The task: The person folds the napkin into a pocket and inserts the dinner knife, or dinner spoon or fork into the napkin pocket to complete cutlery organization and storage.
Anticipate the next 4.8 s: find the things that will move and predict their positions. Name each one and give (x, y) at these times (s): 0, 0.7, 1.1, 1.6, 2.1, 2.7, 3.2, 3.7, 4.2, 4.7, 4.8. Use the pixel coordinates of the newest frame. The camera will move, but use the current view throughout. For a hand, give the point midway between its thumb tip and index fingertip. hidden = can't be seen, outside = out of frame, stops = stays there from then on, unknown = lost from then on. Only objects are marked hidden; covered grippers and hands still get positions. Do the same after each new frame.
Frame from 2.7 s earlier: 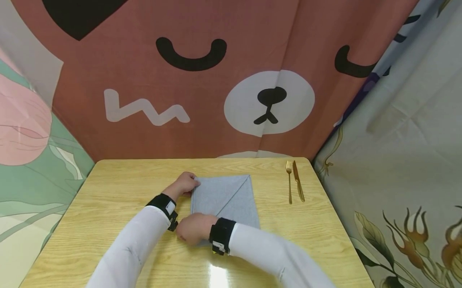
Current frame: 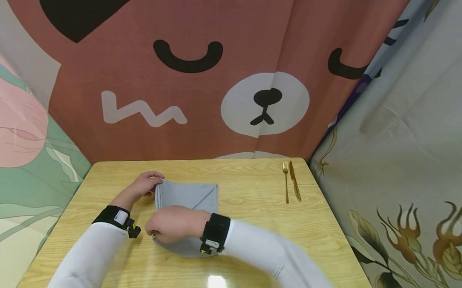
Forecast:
gray cloth napkin: (186, 214) (165, 217) (152, 213) (142, 205) (150, 205) (175, 214) (190, 221) (200, 224) stops
left hand: (165, 179) (149, 170) (141, 159) (135, 151) (156, 151) (190, 162) (215, 175) (229, 187) (233, 190) (235, 194) (234, 196)
right hand: (158, 234) (135, 234) (126, 230) (124, 229) (153, 224) (200, 230) (213, 240) (226, 246) (232, 250) (232, 254) (230, 254)

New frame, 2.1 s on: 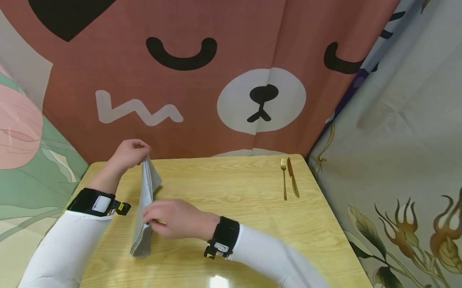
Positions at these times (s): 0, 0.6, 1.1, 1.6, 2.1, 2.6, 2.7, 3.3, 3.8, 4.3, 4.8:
gray cloth napkin: (146, 205) (171, 213) (187, 220) (198, 222) (197, 222) (198, 222) (198, 222) (195, 222) (194, 222) (194, 221) (199, 217)
left hand: (152, 150) (186, 160) (213, 173) (227, 185) (230, 188) (232, 192) (232, 194) (222, 205) (193, 210) (188, 209) (191, 206)
right hand: (148, 224) (197, 228) (211, 238) (223, 244) (229, 248) (229, 252) (228, 252) (219, 248) (207, 240) (208, 242) (213, 236)

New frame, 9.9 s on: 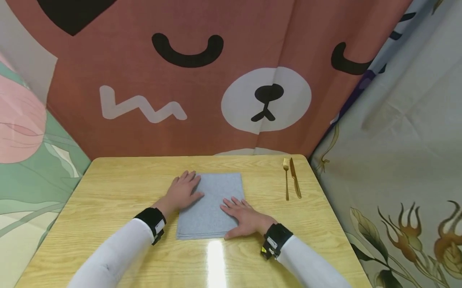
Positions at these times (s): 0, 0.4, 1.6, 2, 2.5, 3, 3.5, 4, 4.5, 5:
left hand: (202, 184) (205, 195) (207, 216) unknown

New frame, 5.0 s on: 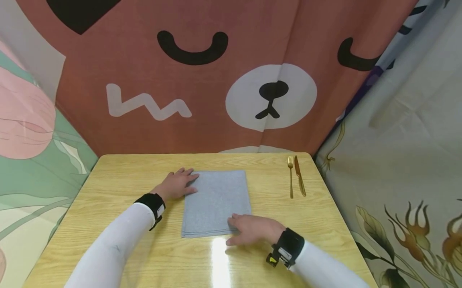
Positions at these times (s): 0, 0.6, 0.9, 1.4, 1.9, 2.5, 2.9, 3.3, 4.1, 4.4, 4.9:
gray cloth napkin: (217, 202) (218, 202) (221, 202) (222, 203) (225, 204) (227, 204) (229, 204) (230, 203) (230, 204) (225, 205) (223, 206)
left hand: (199, 183) (194, 185) (192, 188) (190, 195) (188, 206) (190, 217) (192, 225) (195, 232) (199, 241) (196, 243) (203, 217)
right hand: (228, 231) (237, 225) (241, 219) (246, 213) (250, 206) (250, 202) (249, 198) (247, 194) (242, 191) (238, 193) (237, 199)

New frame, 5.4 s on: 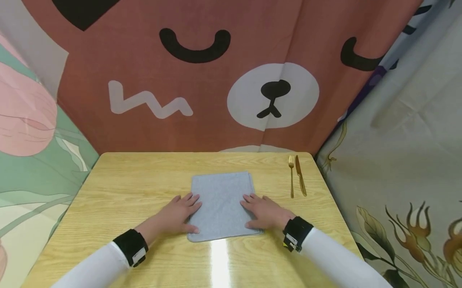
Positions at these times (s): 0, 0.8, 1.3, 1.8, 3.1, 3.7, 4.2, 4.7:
left hand: (202, 217) (200, 239) (198, 238) (195, 238) (191, 238) (189, 240) (190, 225) (188, 210)
right hand: (245, 214) (252, 229) (253, 227) (253, 227) (255, 228) (253, 221) (253, 208) (251, 195)

